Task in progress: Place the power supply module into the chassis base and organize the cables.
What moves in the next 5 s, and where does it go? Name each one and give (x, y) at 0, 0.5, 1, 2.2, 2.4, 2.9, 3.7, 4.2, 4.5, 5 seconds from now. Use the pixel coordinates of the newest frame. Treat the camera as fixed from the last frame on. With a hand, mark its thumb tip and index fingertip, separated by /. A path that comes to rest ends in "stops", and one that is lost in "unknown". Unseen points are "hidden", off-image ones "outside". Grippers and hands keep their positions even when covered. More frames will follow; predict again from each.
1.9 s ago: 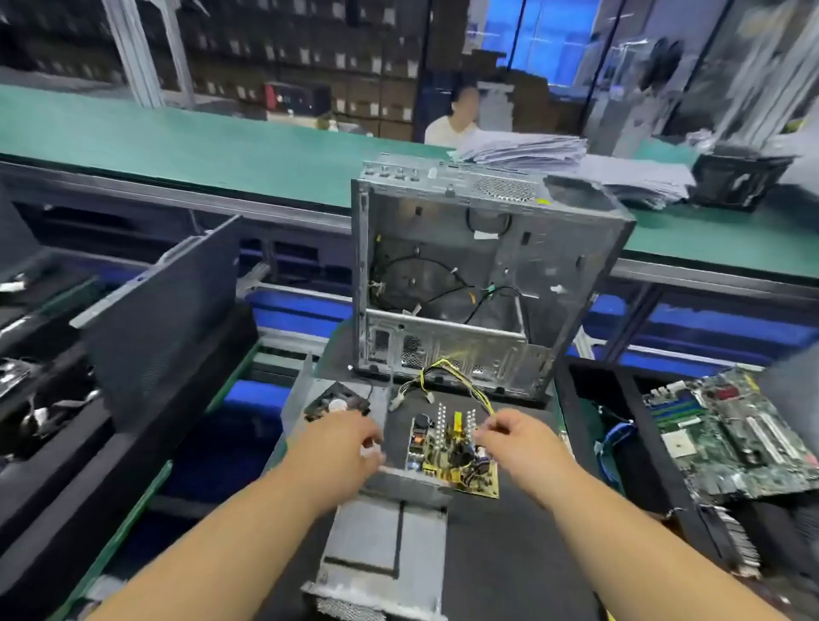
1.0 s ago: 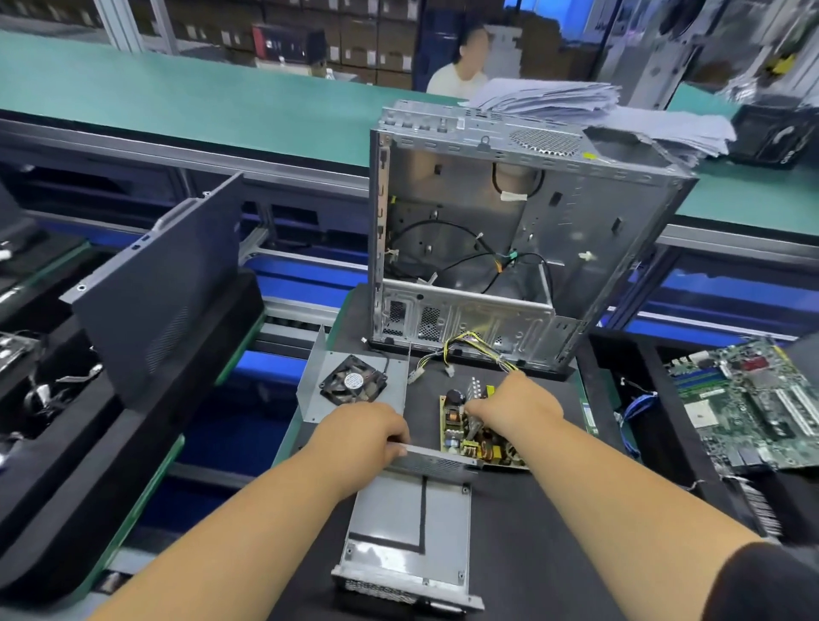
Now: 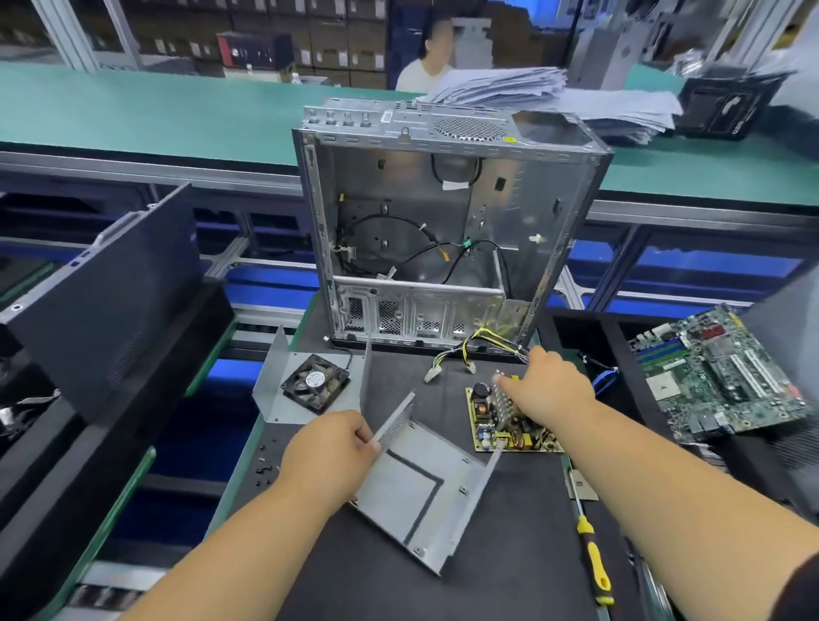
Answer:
power supply circuit board with cables: (509, 419) (507, 422) (528, 411) (519, 409) (522, 411) (482, 465) (473, 498) stops
grey metal power supply base: (422, 487) (452, 523) (458, 543) (534, 532) stops
left hand: (374, 437)/(365, 446) (379, 486)/(371, 475) (389, 461)/(385, 461) (425, 307)/(449, 331) (422, 286)/(449, 313) (404, 321)/(409, 354) (417, 376)/(405, 409) (470, 475)/(456, 445) (473, 510)/(460, 441) (472, 511)/(469, 450)
right hand: (494, 372)/(532, 360) (482, 402)/(531, 384) (518, 394)/(551, 400) (516, 392)/(517, 335) (519, 398)/(515, 341) (487, 465)/(472, 400) (477, 503)/(461, 444) (469, 499)/(459, 450) (476, 463)/(473, 424) (522, 473)/(520, 451)

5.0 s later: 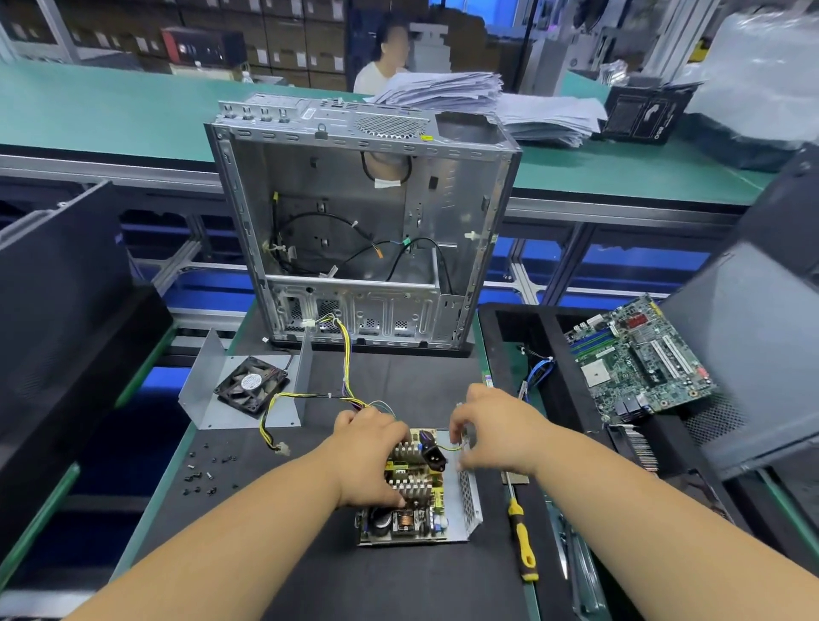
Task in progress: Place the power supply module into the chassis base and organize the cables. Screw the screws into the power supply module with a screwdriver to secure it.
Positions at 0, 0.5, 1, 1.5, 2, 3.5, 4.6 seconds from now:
power supply circuit board with cables: (408, 490) (407, 491) (406, 491) (406, 492) (404, 491) (401, 488) (400, 475)
grey metal power supply base: (435, 499) (435, 499) (435, 499) (435, 499) (435, 499) (433, 488) (418, 475)
yellow and black screwdriver: (518, 520) (518, 520) (518, 520) (518, 520) (518, 520) (522, 521) (201, 380)
left hand: (404, 501)/(404, 442) (402, 494)/(399, 446) (402, 495)/(399, 445) (403, 498)/(403, 445) (395, 493)/(402, 443) (365, 412)/(365, 392) (230, 394)/(231, 383)
right hand: (451, 461)/(451, 440) (450, 450)/(446, 435) (414, 488)/(409, 437) (409, 499)/(409, 434) (408, 492)/(404, 434) (502, 495)/(527, 474) (369, 357)/(369, 351)

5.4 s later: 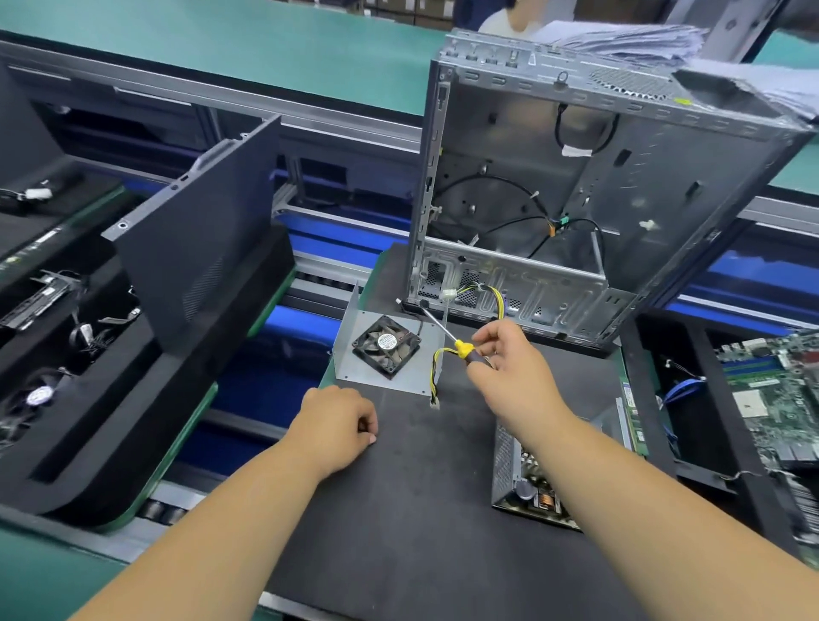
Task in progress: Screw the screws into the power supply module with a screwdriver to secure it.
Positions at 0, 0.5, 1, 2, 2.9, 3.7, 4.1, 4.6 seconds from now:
yellow and black screwdriver: (466, 350) (476, 334) (492, 324) (572, 348) outside (725, 562) (716, 561) (709, 559)
small screw: hidden (374, 389) (401, 323) (473, 356) (640, 476) (613, 546) stops
left hand: (376, 430)/(373, 430) (378, 398)/(378, 400) (391, 318)/(399, 320) (467, 359)/(470, 356) (580, 413)/(588, 400) (575, 480)/(577, 422) stops
right hand: (470, 361)/(473, 342) (478, 345)/(476, 335) (491, 325)/(498, 323) (570, 339)/(594, 326) (761, 442)/(776, 457) (664, 499)/(686, 502) (659, 499)/(679, 502) (650, 498)/(672, 500)

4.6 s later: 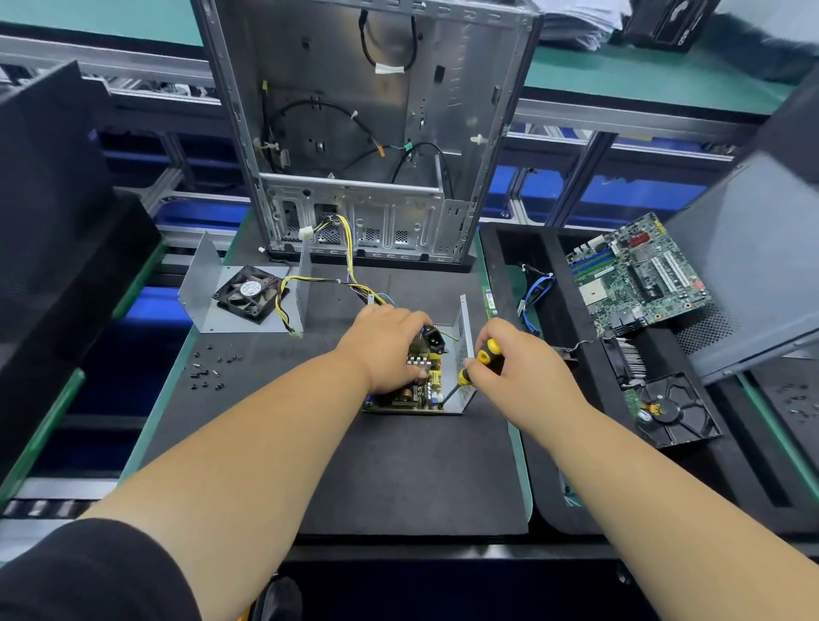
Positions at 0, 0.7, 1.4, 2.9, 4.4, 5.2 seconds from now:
yellow and black screwdriver: (470, 374) (461, 375) (456, 364) (460, 378) (461, 378) (453, 388)
right hand: (469, 360)/(484, 356) (457, 373)/(459, 360) (452, 347)/(458, 337) (455, 333)/(471, 345) (457, 347)/(472, 340) (461, 338)/(465, 344)

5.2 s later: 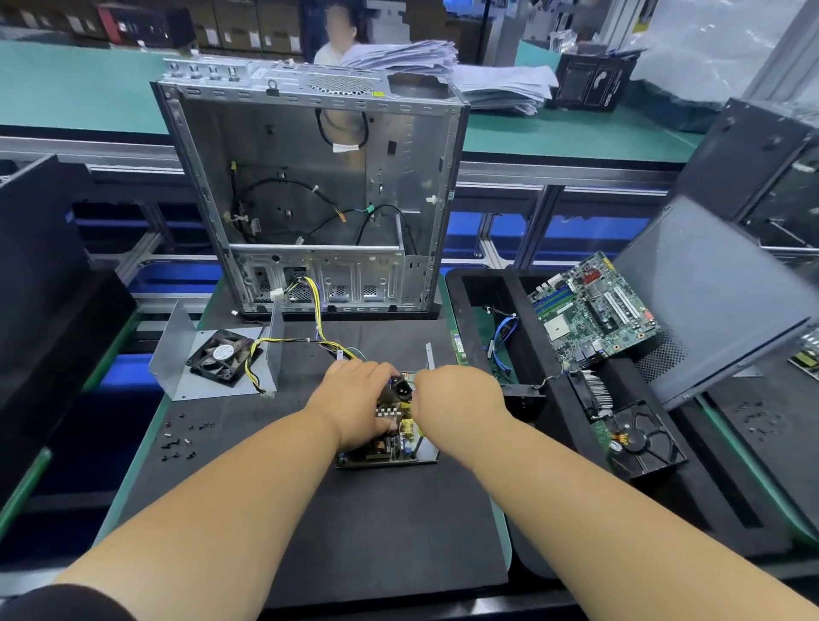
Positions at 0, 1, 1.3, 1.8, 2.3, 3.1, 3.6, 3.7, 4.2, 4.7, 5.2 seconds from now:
power supply circuit board with cables: (386, 426) (386, 426) (385, 427) (386, 426) (386, 426) (386, 426) (387, 426) (386, 428) (387, 425) (383, 429) (367, 426)
yellow and black screwdriver: (420, 438) (425, 426) (423, 431) (424, 416) (420, 425) (420, 422) (423, 424) (420, 426) (424, 420) (422, 400) (288, 322)
left hand: (399, 421)/(397, 373) (400, 421)/(396, 372) (399, 421)/(397, 371) (400, 421)/(396, 373) (400, 420)/(397, 373) (401, 420)/(397, 371) (400, 421)/(397, 370) (400, 420)/(398, 370) (400, 422)/(397, 372) (399, 405)/(397, 358) (206, 402)/(218, 382)
right hand: (425, 387)/(429, 393) (432, 410)/(431, 396) (414, 400)/(435, 399) (415, 407)/(426, 392) (416, 402)/(423, 393) (414, 400)/(422, 391) (417, 401)/(434, 394) (414, 400)/(433, 394) (416, 408)/(431, 401) (423, 384)/(431, 377) (295, 324)/(291, 317)

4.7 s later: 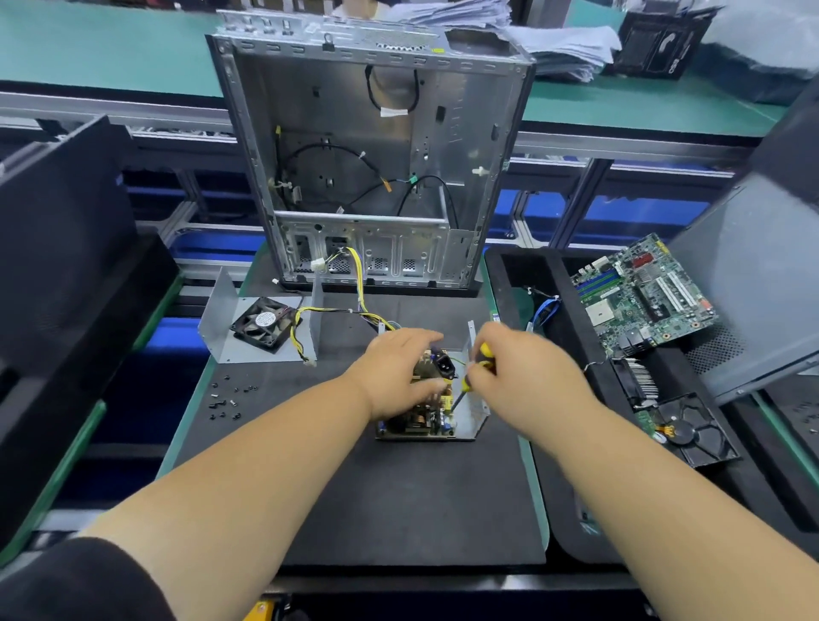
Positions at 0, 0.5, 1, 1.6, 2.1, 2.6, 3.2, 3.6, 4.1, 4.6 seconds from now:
power supply circuit board with cables: (425, 403) (405, 397) stops
yellow and black screwdriver: (471, 378) (343, 290) (277, 310) (300, 301) (360, 282) (416, 326) (425, 371) (446, 392) (406, 408) (396, 410)
small screw: hidden hidden hidden (240, 383) (302, 305) (354, 337) (365, 376) (384, 411) hidden hidden
left hand: (442, 381)/(441, 334) (255, 366)/(267, 347) (239, 390)/(239, 384) (240, 378)/(237, 382) (291, 315)/(300, 308) (349, 337)/(350, 335) (365, 387)/(358, 379) (380, 439)/(371, 377) (383, 441)/(376, 395) (382, 438)/(375, 396)
right hand: (473, 361)/(482, 355) (350, 292)/(346, 285) (283, 313)/(283, 304) (310, 301)/(307, 295) (386, 275)/(382, 270) (444, 317)/(441, 318) (456, 356)/(452, 359) (469, 380)/(468, 384) (408, 398)/(413, 394) (396, 401)/(402, 395)

